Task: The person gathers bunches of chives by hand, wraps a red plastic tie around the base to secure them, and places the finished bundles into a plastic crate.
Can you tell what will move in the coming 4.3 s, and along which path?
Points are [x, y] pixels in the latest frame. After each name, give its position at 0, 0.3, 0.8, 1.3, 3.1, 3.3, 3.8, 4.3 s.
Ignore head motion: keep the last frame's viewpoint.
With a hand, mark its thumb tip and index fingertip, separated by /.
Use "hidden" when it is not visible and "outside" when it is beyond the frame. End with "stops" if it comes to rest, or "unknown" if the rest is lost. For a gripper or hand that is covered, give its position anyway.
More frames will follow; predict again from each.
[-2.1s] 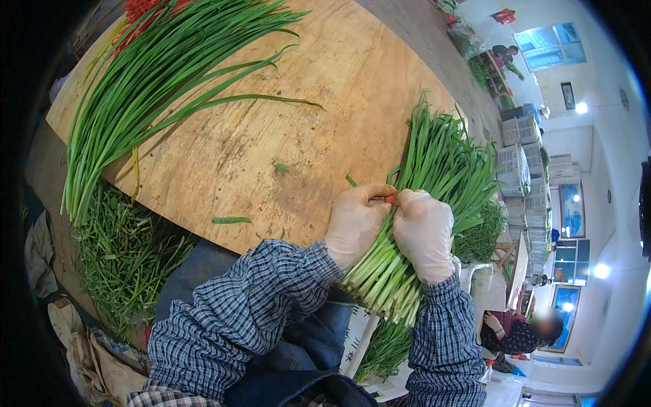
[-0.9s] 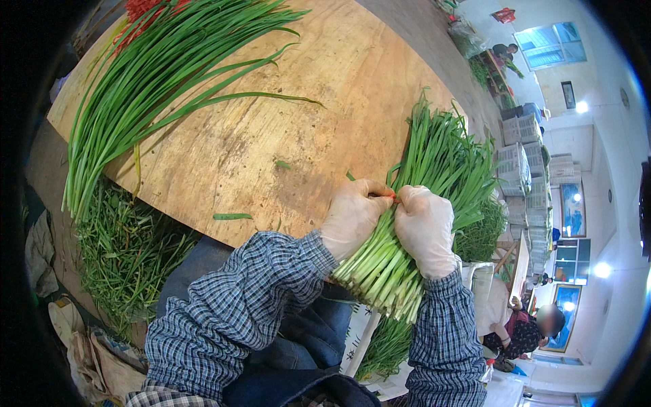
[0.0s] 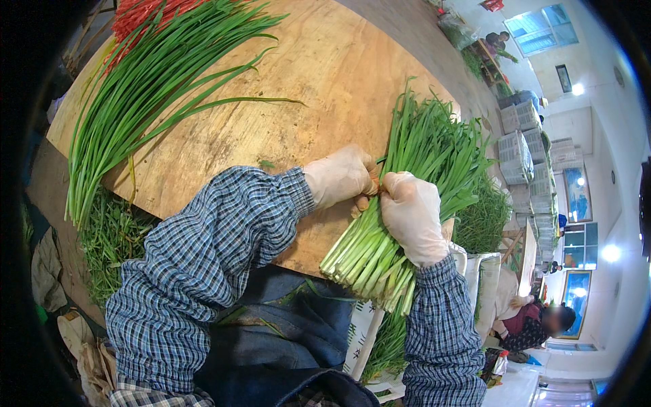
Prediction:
large bundle of chives: [412, 183] [411, 181] [412, 182] [413, 185] [404, 189] [404, 185] [418, 173] [533, 182]
red plastic tie: [379, 185] [380, 182] [393, 178] [391, 185] [387, 199] [390, 206] [406, 221] [451, 205]
left hand: [374, 191]/[373, 193] [380, 190]/[373, 191] [384, 188]/[369, 185] [397, 183]/[368, 180] [359, 181]/[360, 177] [353, 180]/[353, 181] [367, 193]/[366, 194] [426, 154]/[428, 147]
right hand: [387, 194]/[387, 193] [386, 195]/[386, 193] [394, 189]/[391, 182] [379, 192]/[388, 159] [406, 258]/[428, 236] [460, 223]/[445, 222] [444, 163]/[438, 156] [535, 207]/[527, 196]

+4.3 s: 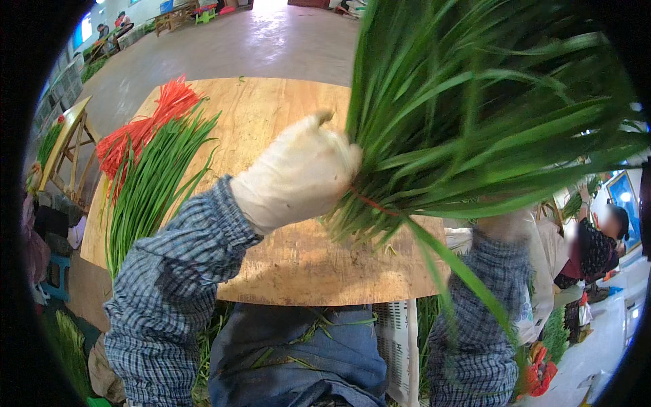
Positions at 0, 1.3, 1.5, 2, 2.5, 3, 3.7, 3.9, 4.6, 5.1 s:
large bundle of chives: [458, 132] [324, 205] [324, 206] [325, 211] [321, 212] [323, 211] [320, 203] [321, 200] [312, 201] [309, 195]
red plastic tie: [372, 203] [369, 255] [363, 259] [353, 262] [345, 259] [352, 256] [359, 260] [367, 256] [367, 263] [375, 255]
left hand: [325, 176]/[324, 170] [332, 276]/[333, 277] [327, 282]/[324, 283] [317, 288]/[318, 285] [309, 288]/[311, 284] [317, 284]/[318, 283] [332, 273]/[331, 275] [340, 270]/[337, 273] [352, 270]/[351, 274] [353, 271]/[353, 271]
right hand: [490, 152]/[480, 146] [428, 199]/[424, 196] [417, 233]/[413, 227] [409, 243]/[405, 241] [439, 254]/[436, 254] [550, 252]/[547, 244] [354, 283]/[389, 238] [356, 277]/[393, 231] [360, 216]/[382, 197] [322, 211]/[356, 169]

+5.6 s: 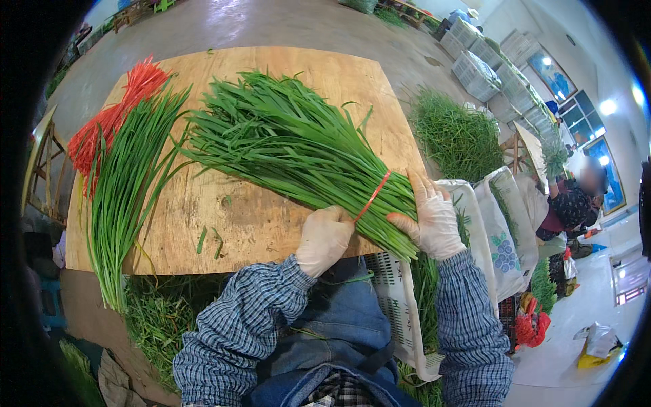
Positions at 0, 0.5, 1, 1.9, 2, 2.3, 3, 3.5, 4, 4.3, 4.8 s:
large bundle of chives: [310, 158] [318, 157] [324, 155] [316, 167] [316, 167] [317, 167] [319, 176] [332, 133] [313, 162] [317, 167] [321, 172]
red plastic tie: [373, 196] [356, 210] [361, 203] [366, 205] [366, 206] [364, 205] [372, 194] [379, 186] [367, 202] [367, 199] [368, 192]
left hand: [348, 221]/[347, 224] [338, 223]/[337, 226] [341, 221]/[340, 224] [350, 226]/[355, 229] [349, 228]/[354, 231] [351, 228]/[355, 230] [357, 225]/[357, 230] [366, 200]/[367, 204] [354, 231]/[356, 237] [366, 220]/[366, 224] [304, 146]/[319, 131]
right hand: [390, 219]/[419, 171] [354, 223]/[380, 169] [350, 214]/[382, 171] [360, 215]/[382, 174] [359, 213]/[382, 175] [356, 217]/[381, 177] [356, 221]/[370, 194] [387, 179]/[400, 147] [359, 218]/[390, 155] [370, 199]/[382, 168] [368, 230]/[398, 186]

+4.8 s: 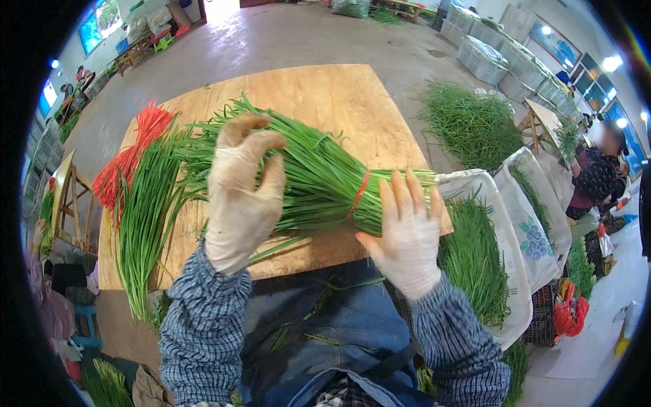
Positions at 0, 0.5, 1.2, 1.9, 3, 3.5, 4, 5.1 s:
large bundle of chives: [310, 181] [329, 175] [325, 180] [329, 174] [327, 179] [332, 172] [321, 184] outside
red plastic tie: [360, 193] [373, 197] [357, 211] [345, 198] [347, 208] hidden hidden outside
left hand: [273, 160]/[283, 144] [352, 224]/[378, 170] [349, 237]/[370, 191] [340, 223]/[368, 161] [348, 223]/[370, 164] [341, 205]/[368, 152] [376, 116]/[346, 55] [417, 332]/[430, 319]
right hand: [367, 231]/[388, 183] [400, 295]/[411, 275] [422, 185]/[417, 180] [441, 221]/[440, 217] [419, 223]/[426, 224] [433, 260]/[436, 253] [528, 220]/[470, 126] outside

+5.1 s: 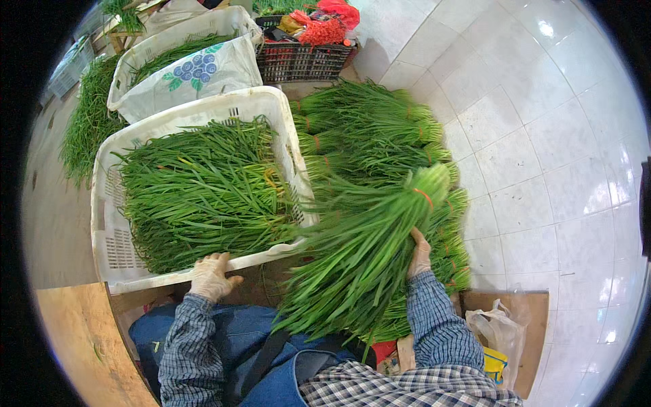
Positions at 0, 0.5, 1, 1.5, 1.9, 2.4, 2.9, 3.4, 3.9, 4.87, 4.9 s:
large bundle of chives: [371, 249] [403, 252] hidden hidden hidden hidden hidden hidden hidden hidden hidden
small bunch of chives: hidden hidden hidden hidden outside hidden hidden [112, 397] [113, 398] [111, 397] [119, 404]
left hand: [239, 280]/[227, 257] [196, 295]/[185, 271] [202, 376]/[188, 365] outside outside unknown
right hand: [413, 228]/[407, 227] [438, 240]/[439, 259] [229, 260]/[224, 249] [177, 402]/[174, 395] outside unknown

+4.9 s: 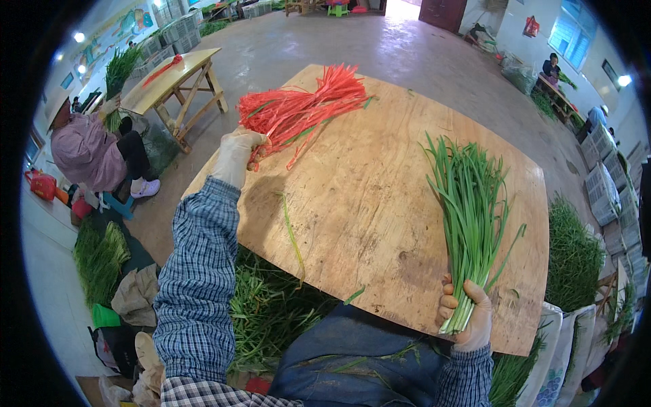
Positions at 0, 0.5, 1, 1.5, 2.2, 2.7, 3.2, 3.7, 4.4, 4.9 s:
small bunch of chives: [470, 226] [576, 247] [597, 216] [548, 313] [590, 296] hidden [539, 251] [533, 256] [522, 262] [522, 262]
red plastic tie: [260, 149] [433, 166] [534, 286] [537, 216] [606, 162] [530, 275] [526, 282] [537, 289] [518, 275] [544, 296]
left hand: [262, 137]/[267, 143] [421, 179]/[425, 187] [523, 281]/[519, 278] [505, 210]/[502, 215] [626, 140]/[616, 142] [503, 264]/[498, 261] [499, 265]/[498, 260] [499, 259]/[499, 246] [497, 234]/[489, 229] [464, 392]/[470, 392]
right hand: [470, 283]/[450, 278] [586, 286]/[563, 269] [593, 253]/[587, 252] [511, 375]/[515, 370] [563, 344]/[556, 340] unknown

